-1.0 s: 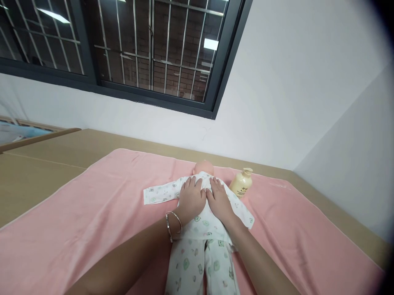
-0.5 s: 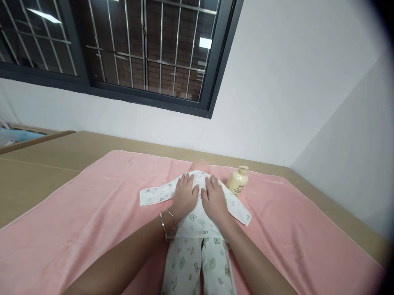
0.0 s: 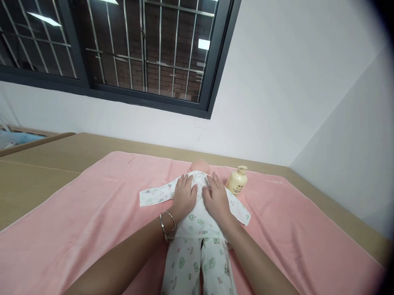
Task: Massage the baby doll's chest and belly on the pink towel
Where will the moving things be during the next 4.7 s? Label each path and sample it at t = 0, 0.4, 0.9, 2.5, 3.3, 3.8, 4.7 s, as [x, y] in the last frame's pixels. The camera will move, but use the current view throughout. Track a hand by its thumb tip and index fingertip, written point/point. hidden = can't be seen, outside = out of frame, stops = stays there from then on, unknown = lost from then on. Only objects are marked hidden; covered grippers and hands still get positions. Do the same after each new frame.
left hand: [195, 185]/[193, 176] [194, 185]/[193, 177] [204, 173]/[205, 166] [212, 178]/[221, 171] [194, 176]/[197, 175] [192, 176]/[196, 177] [195, 183]/[196, 175]
right hand: [205, 187]/[205, 177] [200, 191]/[199, 181] [237, 173]/[239, 158] [204, 196]/[206, 171] [203, 186]/[201, 178] [203, 186]/[202, 178] [203, 189]/[205, 181]

